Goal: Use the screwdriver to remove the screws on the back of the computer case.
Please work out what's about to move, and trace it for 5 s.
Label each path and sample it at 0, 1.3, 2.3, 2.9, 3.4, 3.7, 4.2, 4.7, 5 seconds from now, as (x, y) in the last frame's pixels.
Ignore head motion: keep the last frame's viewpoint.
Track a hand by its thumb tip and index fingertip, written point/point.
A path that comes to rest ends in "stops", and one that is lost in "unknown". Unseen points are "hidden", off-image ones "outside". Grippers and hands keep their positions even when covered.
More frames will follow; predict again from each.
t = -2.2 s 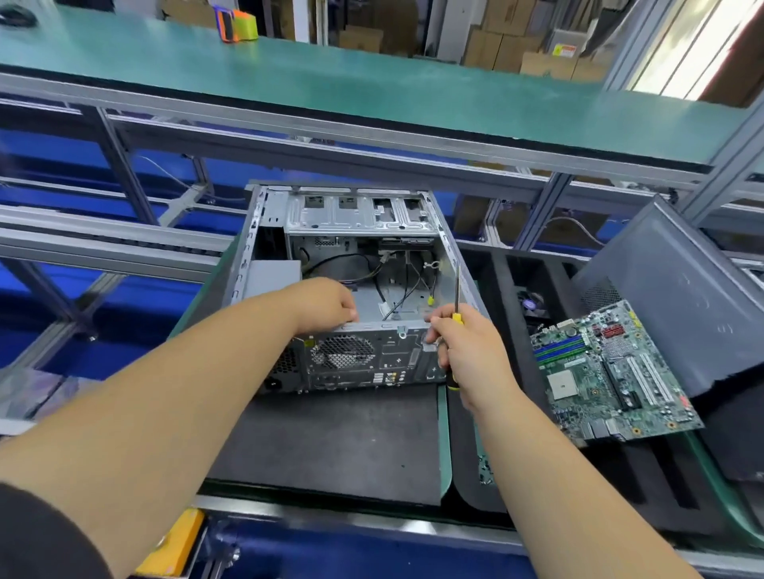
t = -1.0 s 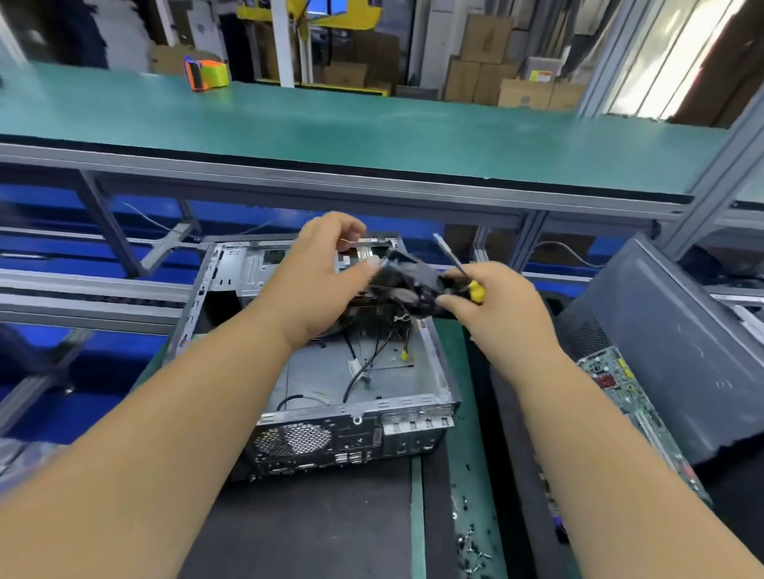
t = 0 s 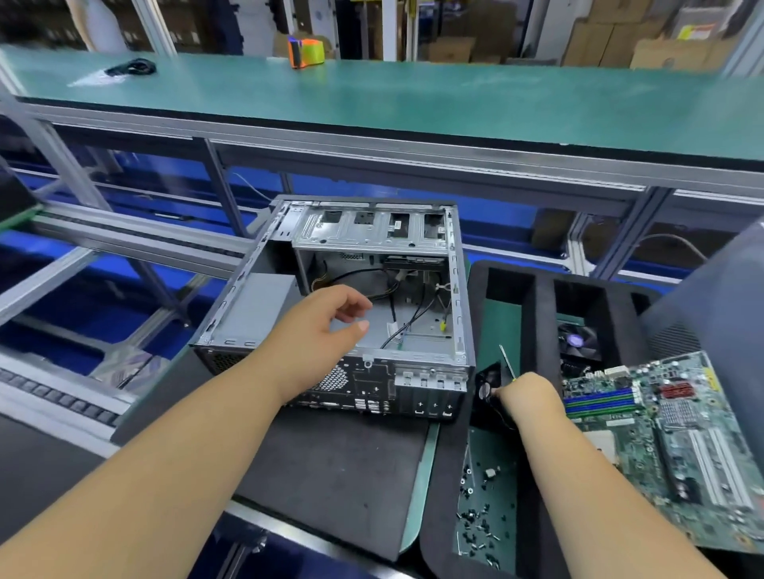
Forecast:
yellow and black screwdriver: (511, 372) (252, 404) (243, 425) (237, 429) (234, 426) (236, 423) (236, 422) (221, 428) (227, 425)
open metal computer case: (346, 304) (331, 311) stops
left hand: (363, 322)/(372, 308) (229, 383)/(248, 334) (241, 368)/(258, 338) (263, 357)/(287, 327) (261, 351)/(288, 328) (264, 352)/(289, 330) (218, 369)/(216, 363) (250, 382)/(237, 402) (247, 378)/(248, 394)
right hand: (500, 394)/(514, 403) (255, 410)/(242, 407) (244, 413)/(223, 413) (248, 411)/(215, 424) (235, 408)/(217, 420) (236, 405)/(221, 412) (242, 411)/(220, 417) (232, 410)/(200, 423) (212, 410)/(212, 413)

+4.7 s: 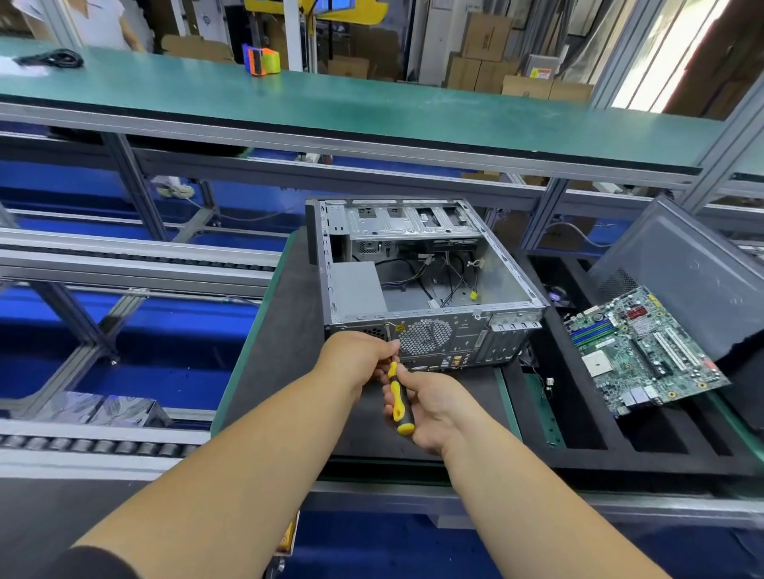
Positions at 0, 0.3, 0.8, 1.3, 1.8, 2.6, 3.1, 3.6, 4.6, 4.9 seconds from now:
left hand: (400, 343)/(399, 360) (391, 343)/(402, 354) (393, 342)/(405, 351) (401, 346)/(401, 357) (393, 344)/(404, 349) (389, 327)/(392, 333) (388, 325)/(393, 329) (391, 325)/(393, 332) (391, 321)/(394, 332) (383, 330)/(396, 331)
right hand: (393, 369)/(380, 380) (377, 372)/(380, 373) (396, 372)/(385, 383) (372, 377)/(396, 388) (391, 368)/(385, 377) (384, 362)/(388, 379) (392, 367)/(396, 378) (388, 359)/(379, 380) (401, 367)/(381, 380) (397, 365)/(381, 379)

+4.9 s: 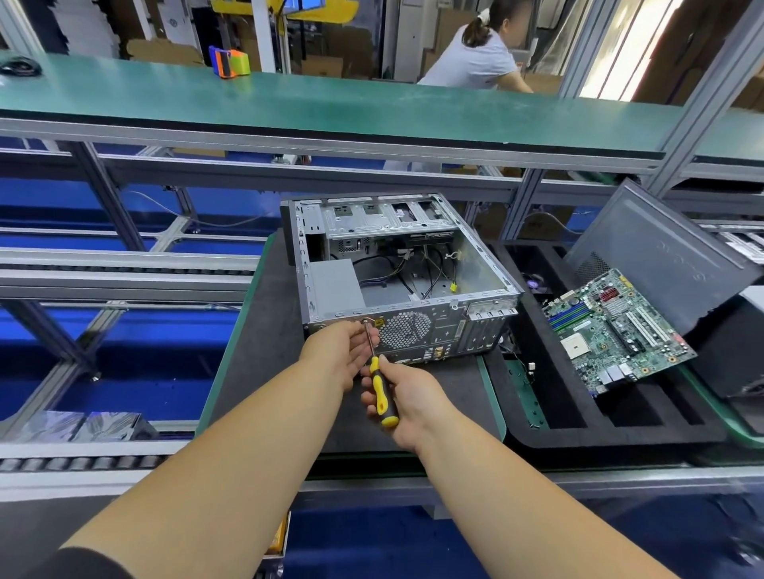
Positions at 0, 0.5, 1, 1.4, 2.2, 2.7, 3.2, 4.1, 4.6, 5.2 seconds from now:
yellow and black screwdriver: (377, 375) (383, 369) (379, 372) (381, 370) (380, 368) (382, 372) (381, 374) (387, 371) (407, 376) (551, 361)
left hand: (361, 326)/(374, 326) (369, 319)/(373, 325) (369, 321)/(373, 326) (369, 318)/(374, 326) (370, 326)/(375, 329) (373, 329)/(376, 330) (362, 330)/(374, 330) (368, 320)/(373, 327) (363, 330)/(374, 334) (517, 359)/(530, 369)
right hand: (377, 358)/(360, 373) (365, 365)/(385, 372) (377, 356)/(361, 372) (356, 367)/(374, 374) (364, 359)/(378, 368) (384, 361)/(357, 374) (369, 359)/(373, 374) (365, 365)/(387, 371) (407, 375)/(401, 377) (524, 357)/(526, 360)

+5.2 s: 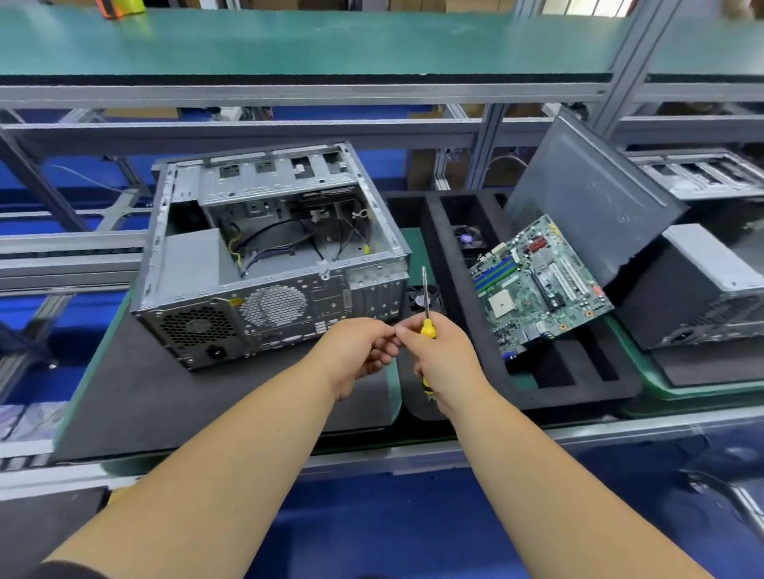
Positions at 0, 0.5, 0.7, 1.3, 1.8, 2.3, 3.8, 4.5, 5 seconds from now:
yellow and black screwdriver: (427, 331) (478, 331) (443, 321) (276, 322) (263, 343) (278, 362) (270, 360) (274, 360) (281, 365)
open metal computer case: (272, 254) (272, 254) (272, 254) (279, 253) (288, 253) (292, 250) (274, 251) stops
left hand: (392, 331)/(400, 343) (407, 316)/(420, 320) (353, 294)/(367, 292) (172, 341)/(160, 268) (214, 319)/(214, 270) (244, 318)/(242, 273) (236, 332)/(240, 272) (277, 329)/(279, 340) (274, 332)/(280, 339)
right hand: (399, 328)/(399, 332) (464, 339)/(465, 343) (435, 328)/(437, 331) (274, 322)/(266, 313) (263, 346)/(261, 343) (280, 364)/(274, 365) (269, 363)/(277, 365) (260, 366)/(276, 359) (290, 357)/(277, 376)

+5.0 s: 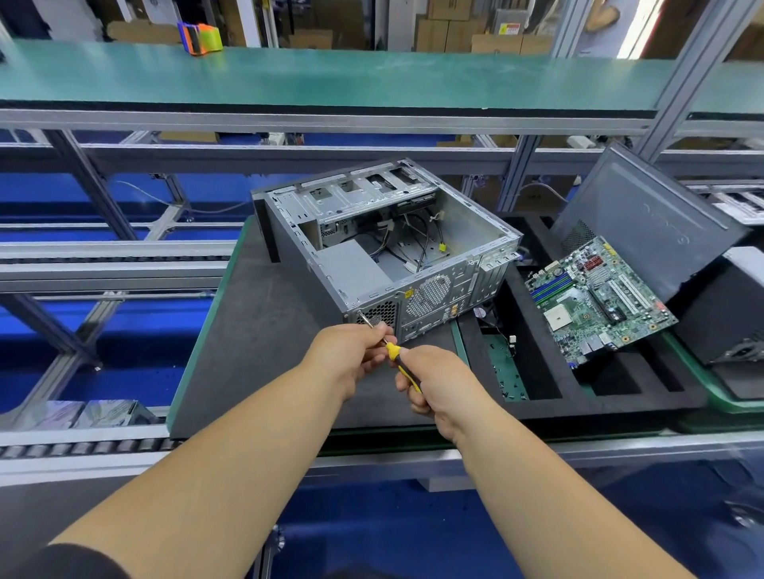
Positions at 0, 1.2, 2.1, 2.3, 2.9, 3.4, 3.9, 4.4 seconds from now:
left hand: (385, 327)/(392, 333) (379, 320)/(384, 328) stops
right hand: (402, 349)/(393, 365) (398, 350)/(381, 374) (399, 348)/(381, 372) (396, 349)/(388, 370) (388, 355)/(404, 347) (394, 347)/(379, 368) (389, 348)/(404, 349) (385, 343)/(389, 364)

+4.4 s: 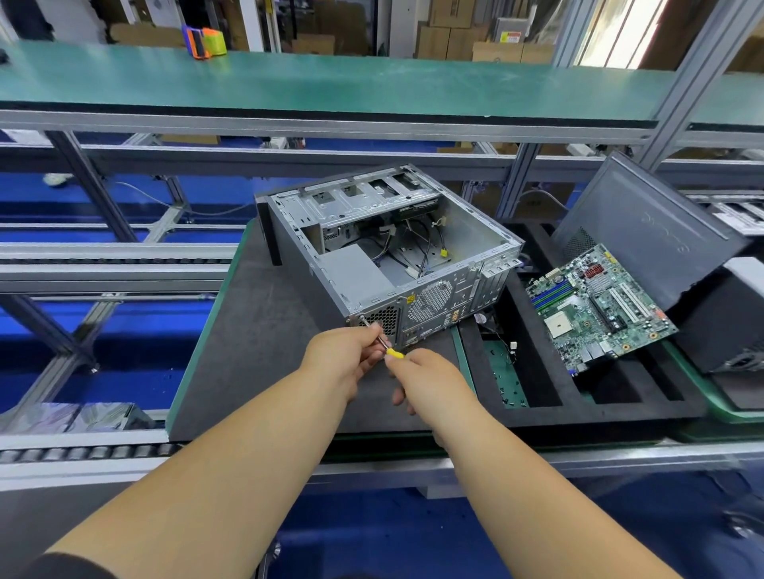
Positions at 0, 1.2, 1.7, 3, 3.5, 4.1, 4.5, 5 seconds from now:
left hand: (377, 326)/(384, 336) (360, 326)/(375, 325) (363, 319)/(375, 323) (363, 324)/(377, 321) (364, 315)/(375, 320) (366, 317)/(374, 319) (361, 322)/(379, 320) (366, 316)/(374, 319)
right hand: (388, 351)/(391, 372) (390, 358)/(402, 349) (393, 343)/(404, 346) (385, 362)/(395, 359) (383, 361)/(396, 361) (402, 357)/(396, 356) (400, 360)/(404, 346) (386, 359)/(398, 344)

